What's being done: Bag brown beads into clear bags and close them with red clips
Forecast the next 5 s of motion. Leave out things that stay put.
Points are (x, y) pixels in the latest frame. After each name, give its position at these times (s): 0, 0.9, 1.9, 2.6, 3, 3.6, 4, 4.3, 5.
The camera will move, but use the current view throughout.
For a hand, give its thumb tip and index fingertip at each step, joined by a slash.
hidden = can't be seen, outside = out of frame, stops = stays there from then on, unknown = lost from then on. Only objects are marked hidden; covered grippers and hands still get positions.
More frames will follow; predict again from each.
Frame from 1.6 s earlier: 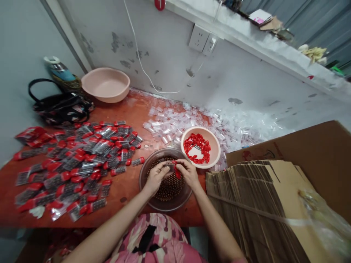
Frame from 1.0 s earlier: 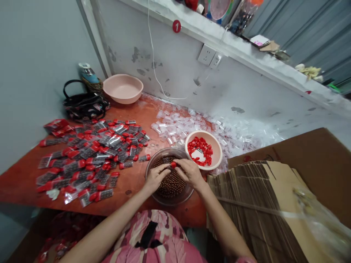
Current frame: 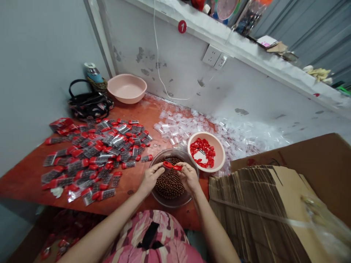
clear bags of brown beads: (162, 168) (164, 166) (145, 155) hidden hidden hidden hidden hidden hidden
red clips: (173, 167) (169, 164) (150, 152) hidden hidden hidden hidden hidden hidden
clear bags of brown beads: hidden hidden (168, 160) (169, 170) (167, 173) (169, 166) (167, 164) (168, 162) (180, 161)
red clips: hidden hidden hidden hidden hidden hidden hidden (201, 155) (194, 160)
left hand: (165, 168)/(166, 163) (165, 167)/(168, 163) (151, 153)/(152, 149) (167, 172)/(170, 166) (166, 174)/(168, 168) (167, 168)/(169, 163) (169, 168)/(168, 163) (168, 165)/(168, 161) (180, 162)/(181, 159)
right hand: (183, 167)/(179, 165) (172, 161)/(164, 163) (168, 161)/(168, 160) (172, 172)/(169, 165) (171, 176)/(169, 172) (180, 165)/(179, 164) (196, 161)/(193, 159) (201, 158)/(198, 158) (192, 161)/(194, 159)

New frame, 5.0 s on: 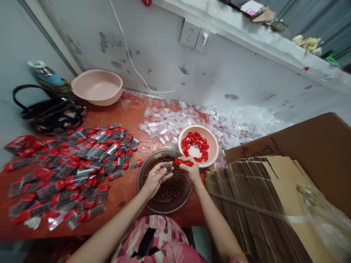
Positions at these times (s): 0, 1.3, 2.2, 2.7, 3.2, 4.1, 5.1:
clear bags of brown beads: (167, 167) (154, 185) (150, 190) (137, 180) (97, 154) hidden hidden
red clips: (183, 162) (159, 183) (157, 186) (143, 176) (106, 153) hidden hidden
stack of clear bags: hidden hidden hidden hidden hidden (151, 140) (136, 146)
left hand: (167, 168)/(169, 164) (155, 184)/(158, 178) (152, 188)/(157, 180) (137, 180)/(141, 173) (104, 157)/(105, 152) (152, 145)/(146, 132) (143, 145)/(140, 144)
right hand: (181, 164)/(183, 161) (164, 187)/(157, 178) (158, 185)/(151, 182) (148, 174)/(144, 172) unknown

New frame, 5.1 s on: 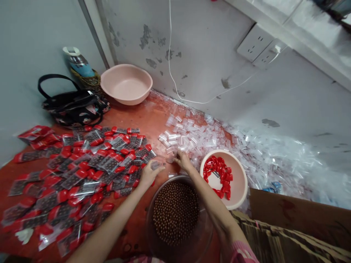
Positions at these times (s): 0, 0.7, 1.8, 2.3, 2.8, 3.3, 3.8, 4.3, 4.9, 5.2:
stack of clear bags: (156, 166) (156, 169) (156, 171) (168, 205) (179, 250) (175, 234) (179, 241) (188, 229) (184, 234) (186, 242)
left hand: (164, 168)/(160, 164) (163, 172)/(159, 159) (166, 175)/(161, 166) (177, 219)/(168, 187) outside/(172, 214) (184, 249)/(173, 223) (177, 247)/(169, 220) (162, 231)/(164, 224) (172, 232)/(176, 221) (177, 260)/(178, 221)
right hand: (175, 158)/(175, 156) (171, 149)/(168, 147) (168, 160)/(168, 157) (174, 219)/(177, 190) outside/(177, 230) (176, 242)/(181, 224) (177, 247)/(186, 229) (197, 246)/(198, 213) outside/(188, 222) outside/(187, 218)

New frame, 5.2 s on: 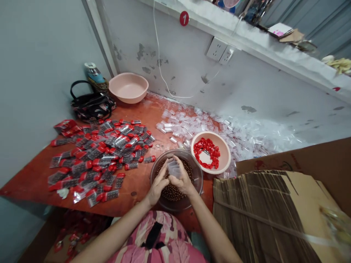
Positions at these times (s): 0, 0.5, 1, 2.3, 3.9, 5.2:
clear bowl of brown beads: (177, 180) (177, 180) (176, 180) (171, 167) (171, 166) (165, 166)
stack of clear bags: (173, 169) (167, 174) (177, 171) (165, 175) (163, 166) (163, 157)
left hand: (168, 177)/(168, 162) (171, 182)/(167, 163) (163, 177)/(154, 166) (157, 170)/(156, 155) (153, 165)/(153, 153) (162, 166)/(162, 163)
right hand: (170, 178)/(174, 158) (164, 188)/(169, 162) (178, 179)/(177, 164) (168, 180)/(162, 174) (164, 168)/(161, 167) (161, 172)/(167, 154)

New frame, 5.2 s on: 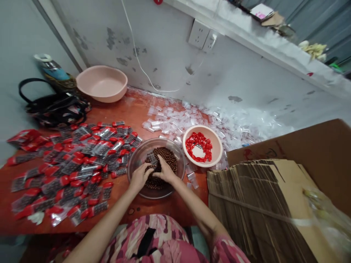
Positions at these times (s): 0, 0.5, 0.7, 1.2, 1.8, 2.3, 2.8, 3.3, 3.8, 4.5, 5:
stack of clear bags: (153, 160) (156, 172) (158, 173) (159, 167) (161, 165) (162, 160) (167, 161) (161, 172) (157, 173) (155, 174) (139, 160)
red clips: hidden hidden hidden hidden (195, 138) (198, 139) (184, 151) (166, 172) (165, 171) (161, 172) (145, 156)
left hand: (152, 170)/(153, 166) (156, 173)/(159, 164) (156, 174)/(159, 165) (156, 172)/(157, 165) (160, 168)/(162, 164) (163, 160)/(165, 156) (166, 162)/(168, 157) (162, 174)/(165, 169) (159, 173)/(161, 166) (156, 175)/(161, 168) (140, 160)/(142, 153)
right hand: (153, 176)/(157, 156) (163, 174)/(156, 167) (163, 176)/(159, 172) (183, 157)/(182, 152) (193, 136)/(193, 140) (197, 138)/(196, 138) (187, 151)/(183, 145) (171, 175)/(164, 167) (173, 169)/(168, 160) (163, 171)/(158, 169) (159, 153)/(155, 152)

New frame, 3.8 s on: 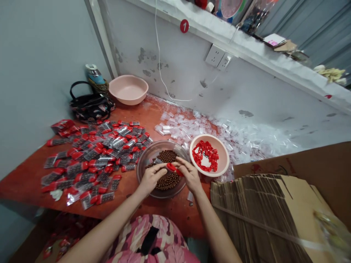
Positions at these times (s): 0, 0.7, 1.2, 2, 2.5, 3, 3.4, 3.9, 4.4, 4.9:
stack of clear bags: (165, 169) (163, 170) (150, 156) (124, 147) hidden hidden hidden hidden hidden hidden
red clips: (173, 169) (169, 169) (156, 153) (133, 147) hidden hidden hidden hidden hidden hidden
clear bags of brown beads: hidden hidden (157, 162) (157, 163) (155, 165) (165, 169) (163, 169) (164, 171) (166, 165) (167, 164)
left hand: (166, 170)/(169, 164) (164, 171)/(168, 166) (151, 157)/(153, 151) (130, 150)/(130, 144) (148, 169)/(149, 160) (160, 169)/(161, 164) (159, 172)/(160, 166) (163, 173)/(164, 168) (163, 170)/(164, 166) (168, 166)/(168, 162)
right hand: (180, 167)/(176, 159) (171, 168)/(166, 166) (169, 153)/(165, 151) (153, 174)/(157, 168) (155, 170)/(154, 166) (170, 171)/(168, 170) (166, 180)/(166, 181) (167, 173)/(164, 165) (207, 157)/(205, 156) (202, 151)/(201, 151)

